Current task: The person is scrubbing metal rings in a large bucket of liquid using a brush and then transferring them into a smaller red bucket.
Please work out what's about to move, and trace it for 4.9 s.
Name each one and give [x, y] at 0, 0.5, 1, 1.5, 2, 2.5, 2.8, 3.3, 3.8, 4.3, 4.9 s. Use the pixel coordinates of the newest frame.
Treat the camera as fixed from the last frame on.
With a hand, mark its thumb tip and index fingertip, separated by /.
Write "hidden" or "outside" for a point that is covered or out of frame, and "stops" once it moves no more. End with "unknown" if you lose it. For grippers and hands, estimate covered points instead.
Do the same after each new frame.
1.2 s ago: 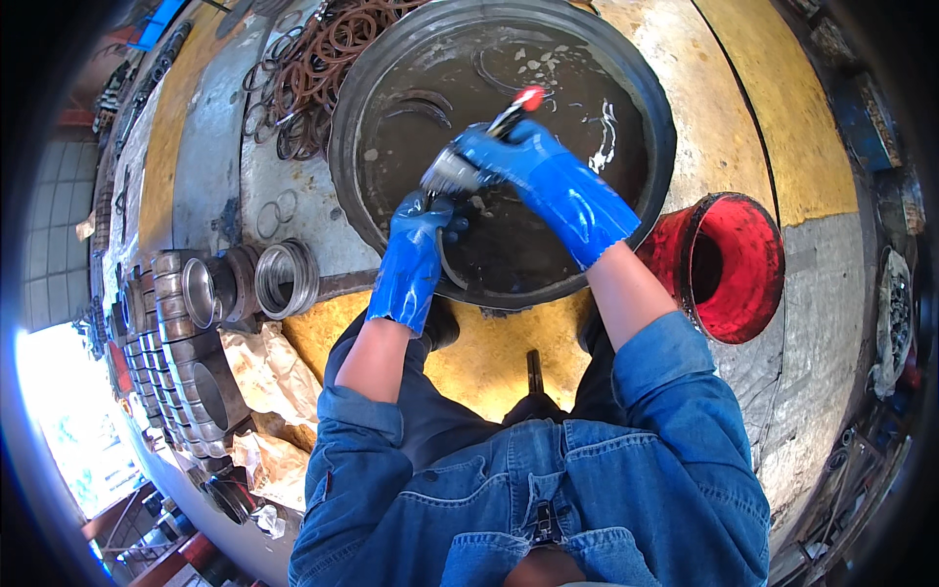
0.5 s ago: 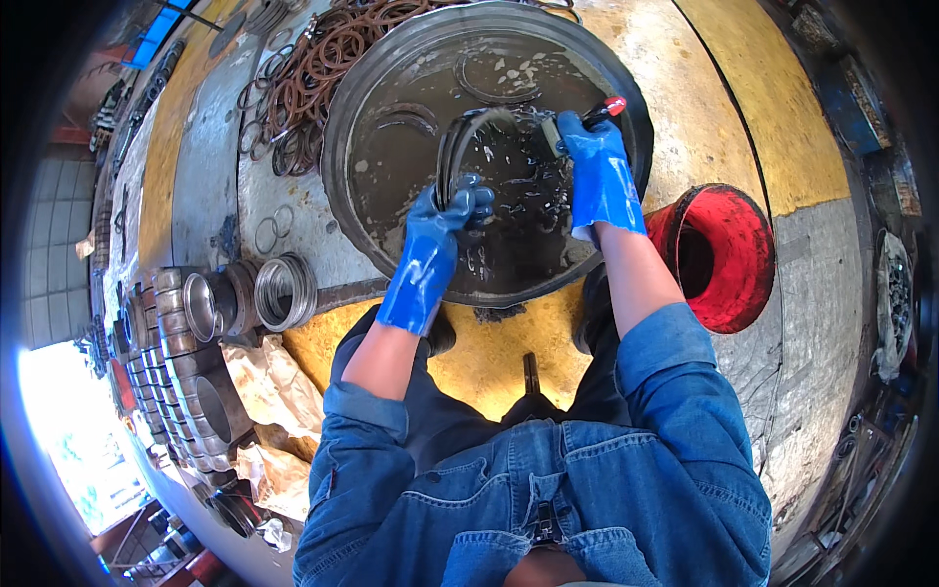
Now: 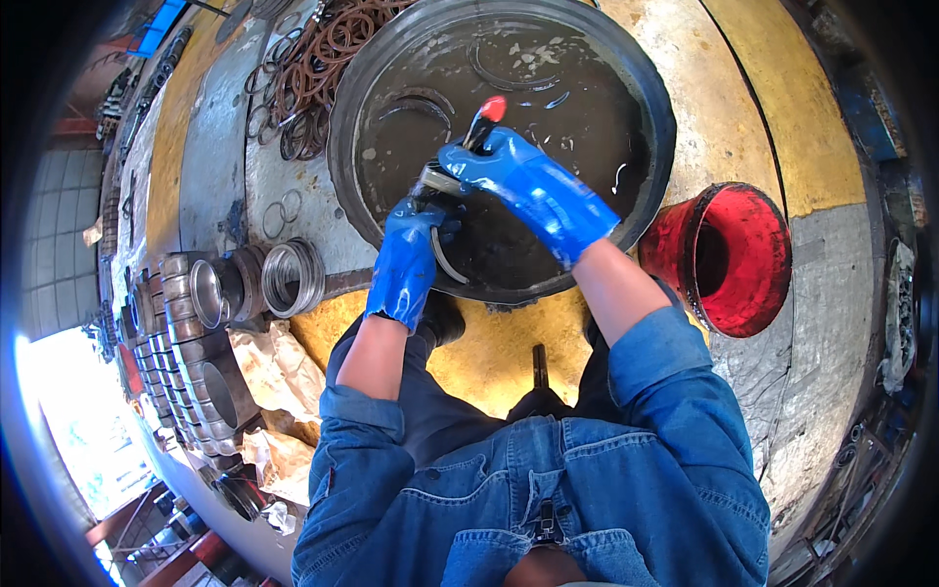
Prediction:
paintbrush with red-tipped black handle: [467, 148] [464, 147] [565, 122] [556, 113] [533, 116] [548, 129] [601, 112] [469, 145] [505, 119] [541, 142] [601, 88]
bunch of large metal rings: [461, 220] [461, 219] [495, 198] [490, 206] [471, 205] [484, 208] [505, 156] [466, 215] [468, 210] [486, 209] [487, 168]
left hand: [440, 201]/[447, 195] [445, 203]/[449, 189] [479, 192]/[492, 185] [457, 188]/[468, 179] [448, 200]/[451, 189] [463, 197]/[473, 187] [495, 191]/[501, 178] [445, 204]/[449, 190] [452, 207]/[455, 190] [474, 203]/[481, 189] [485, 174]/[477, 168]
right hand: [458, 145]/[457, 151] [452, 151]/[449, 152] [545, 118]/[550, 124] [534, 106]/[527, 112] [502, 117]/[504, 126] [532, 127]/[539, 135] [583, 110]/[580, 116] [463, 146]/[460, 155] [480, 121]/[478, 129] [532, 141]/[541, 142] [587, 84]/[582, 92]

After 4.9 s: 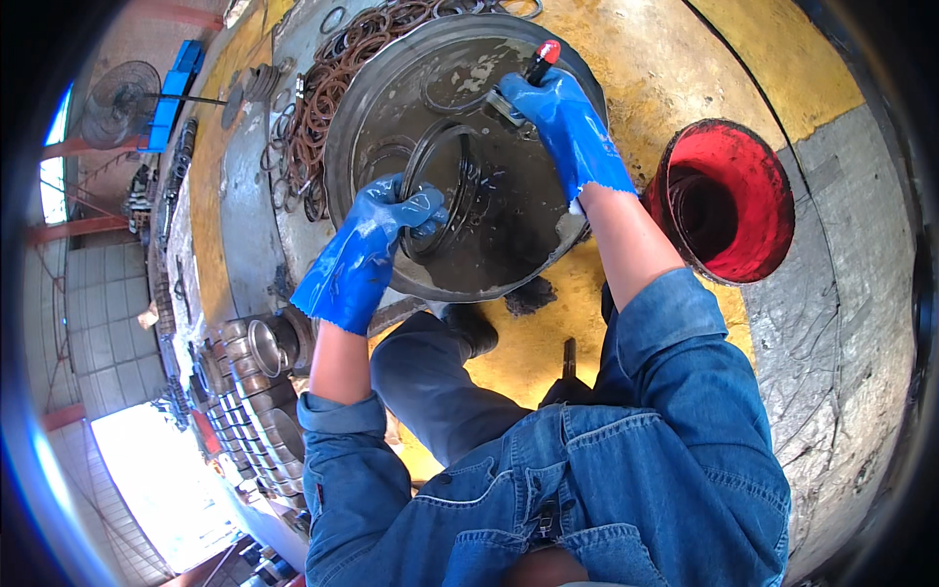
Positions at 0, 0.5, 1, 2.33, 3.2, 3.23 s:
paintbrush with red-tipped black handle: [527, 85] [481, 157] [476, 182] [445, 196] [495, 177] [493, 170]
bunch of large metal rings: [439, 191] [432, 198] [453, 210] [452, 225] [465, 225] [466, 226]
left hand: [435, 197]/[433, 193] [440, 175]/[439, 157] [408, 196]/[431, 191] [421, 207]/[444, 204] [438, 215]/[454, 208] [440, 216]/[456, 210]
right hand: [509, 88]/[514, 95] [473, 162]/[485, 169] [464, 192]/[481, 187] [417, 202]/[425, 198] [479, 187]/[492, 189] [473, 176]/[485, 183]

